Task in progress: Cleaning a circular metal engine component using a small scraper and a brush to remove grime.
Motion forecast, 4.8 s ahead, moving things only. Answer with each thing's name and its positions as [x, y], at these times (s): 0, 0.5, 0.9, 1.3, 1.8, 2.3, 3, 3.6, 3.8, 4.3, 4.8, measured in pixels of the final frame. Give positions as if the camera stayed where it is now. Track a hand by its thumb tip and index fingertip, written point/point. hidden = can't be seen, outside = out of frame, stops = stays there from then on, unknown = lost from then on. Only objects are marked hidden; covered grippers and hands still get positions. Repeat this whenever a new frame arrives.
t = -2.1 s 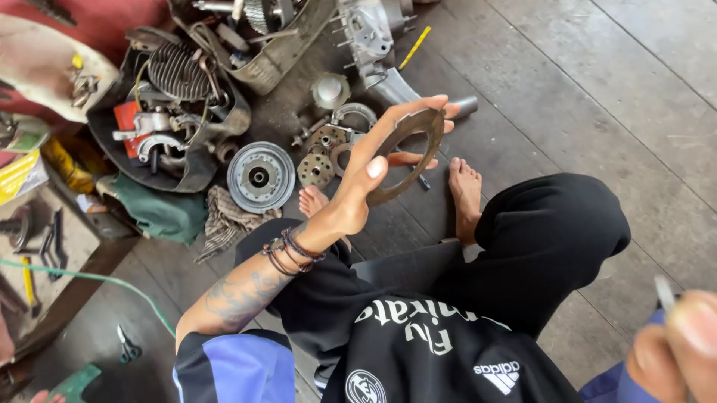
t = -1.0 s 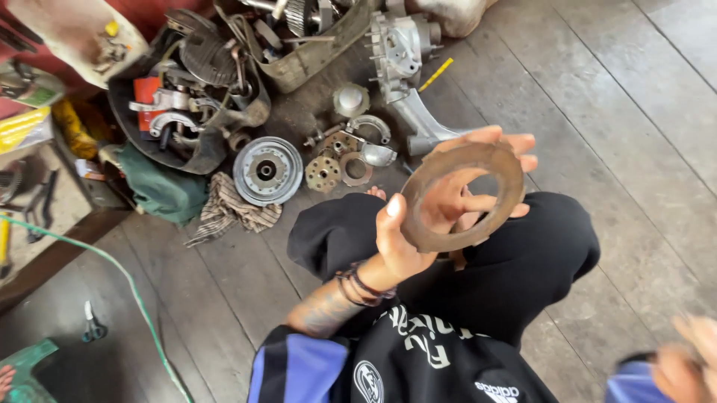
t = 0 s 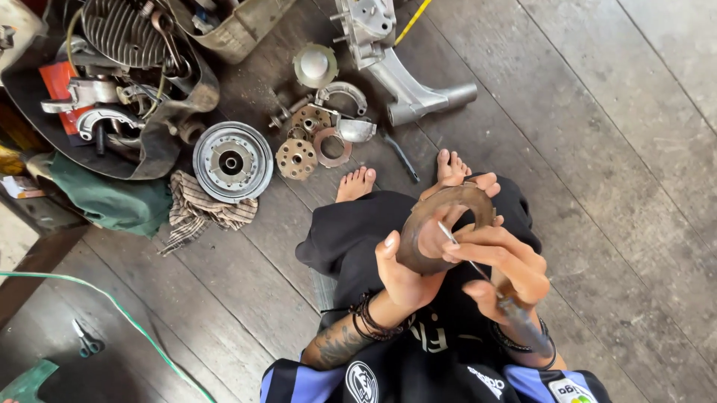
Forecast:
brown metal clutch plate ring: [446, 228] [449, 231] [444, 227] [429, 214] [440, 212] [440, 216] [442, 227] [473, 242] [450, 233] [484, 233] [445, 216]
small dark-handled screwdriver: [488, 280] [475, 282] [469, 263] [472, 271] [456, 287] [453, 288] [453, 291] [458, 282] [460, 278] [492, 284] [453, 256]
left hand: [398, 233]/[462, 171] [407, 241]/[466, 180] [407, 239]/[454, 175] [393, 211]/[436, 154] [418, 212]/[448, 159] [420, 218]/[449, 169] [410, 233]/[454, 178] [466, 267]/[479, 187] [414, 242]/[460, 179] [461, 258]/[493, 192] [410, 210]/[453, 164]
right hand: [468, 276]/[455, 249] [441, 348]/[457, 240] [445, 287]/[456, 259] [469, 275]/[467, 251] [451, 284]/[436, 268] [450, 289]/[433, 270] [445, 288]/[436, 271] [460, 287]/[455, 265] [455, 289]/[450, 265] [475, 277]/[485, 251] [447, 259]/[447, 234]

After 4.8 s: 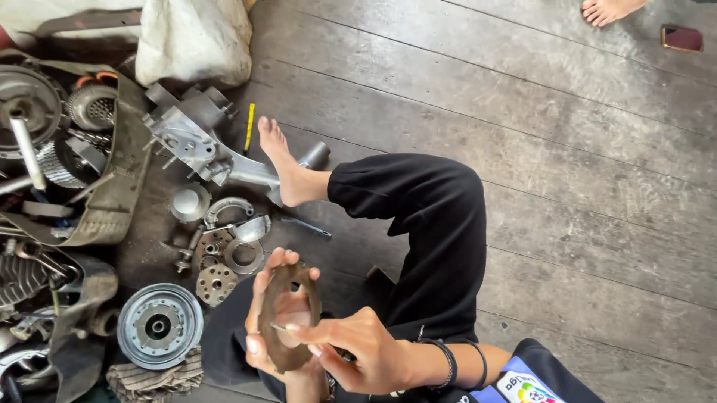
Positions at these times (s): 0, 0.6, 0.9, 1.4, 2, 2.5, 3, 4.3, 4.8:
brown metal clutch plate ring: [289, 317] [278, 305] [278, 307] [281, 309] [290, 305] [300, 300] [292, 310] [297, 311] [298, 309]
small dark-handled screwdriver: [318, 341] [299, 324] [298, 324] [309, 320] [316, 299] [335, 294] [339, 303] [336, 299] [331, 297]
left hand: [254, 336]/[267, 274] [236, 331]/[250, 249] [246, 338]/[251, 254] [254, 337]/[254, 254] [255, 337]/[256, 252] [274, 338]/[276, 240] [292, 348]/[268, 250] [301, 354]/[270, 251] [302, 354]/[271, 254]
right hand: [320, 345]/[297, 331] [305, 327]/[275, 310] [306, 323]/[277, 306] [309, 322]/[283, 301] [318, 314]/[290, 293] [330, 303]/[308, 286] [335, 305]/[314, 286] [328, 301]/[307, 287] [331, 298]/[306, 285]

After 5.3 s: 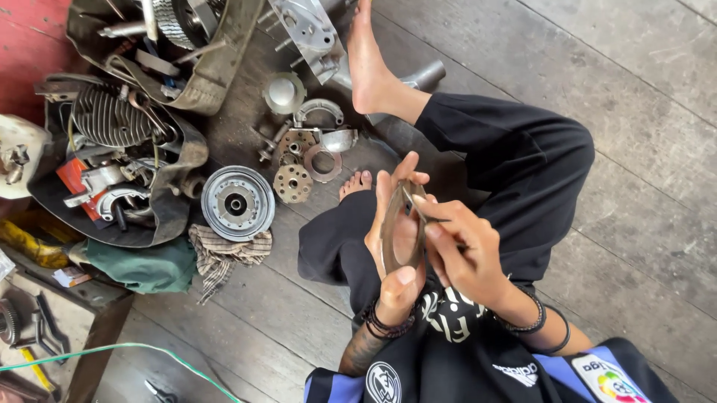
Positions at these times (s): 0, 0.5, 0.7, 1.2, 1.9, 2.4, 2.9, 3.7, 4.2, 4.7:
brown metal clutch plate ring: [402, 229] [399, 233] [395, 232] [388, 239] [370, 251] [364, 255] [351, 257] stops
small dark-handled screwdriver: [435, 228] [432, 232] [432, 229] [429, 241] [420, 234] [417, 229] [407, 232] [412, 233] [406, 230] [406, 239]
left hand: [410, 278]/[382, 170] [408, 281]/[373, 174] [407, 284]/[371, 177] [403, 285]/[363, 181] [388, 294]/[362, 191] [373, 301]/[370, 189] [362, 294]/[358, 189] [365, 294]/[361, 189] [363, 297]/[349, 192] [362, 293]/[338, 195]
right hand: [432, 233]/[413, 208] [427, 234]/[408, 211] [428, 229]/[409, 207] [423, 235]/[402, 220] [419, 234]/[405, 214] [411, 230]/[401, 210] [400, 232]/[388, 215] [404, 233]/[397, 217] [400, 232]/[391, 215] [399, 240]/[390, 224]

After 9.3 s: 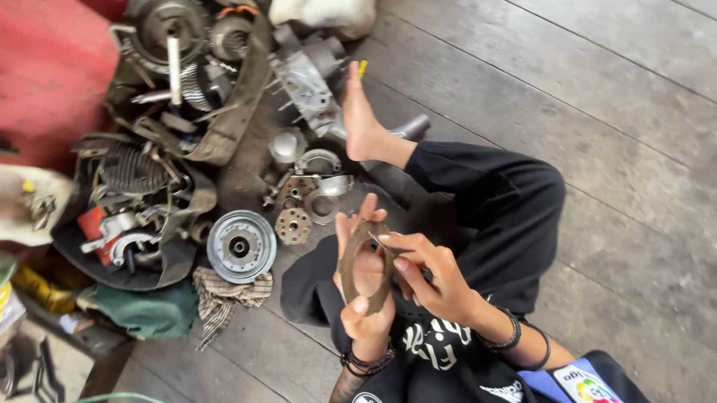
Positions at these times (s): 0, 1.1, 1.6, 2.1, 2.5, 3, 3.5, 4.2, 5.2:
brown metal clutch plate ring: [366, 268] [412, 237] [404, 246] stops
small dark-handled screwdriver: [410, 262] [445, 260] [443, 256] [439, 252] [439, 253] [439, 249] [439, 254] [440, 262] [433, 253]
left hand: [362, 302]/[345, 210] [370, 266]/[410, 182] [383, 288]/[411, 197] [392, 294]/[405, 201] [390, 287]/[403, 196] [389, 285]/[401, 195] [390, 287]/[400, 197] [400, 288]/[403, 197] [387, 283]/[400, 196]
right hand: [400, 265]/[385, 245] [448, 256]/[437, 228] [440, 253]/[425, 233] [437, 251]/[420, 233] [434, 249]/[419, 234] [431, 245]/[417, 229] [429, 250]/[418, 237] stops

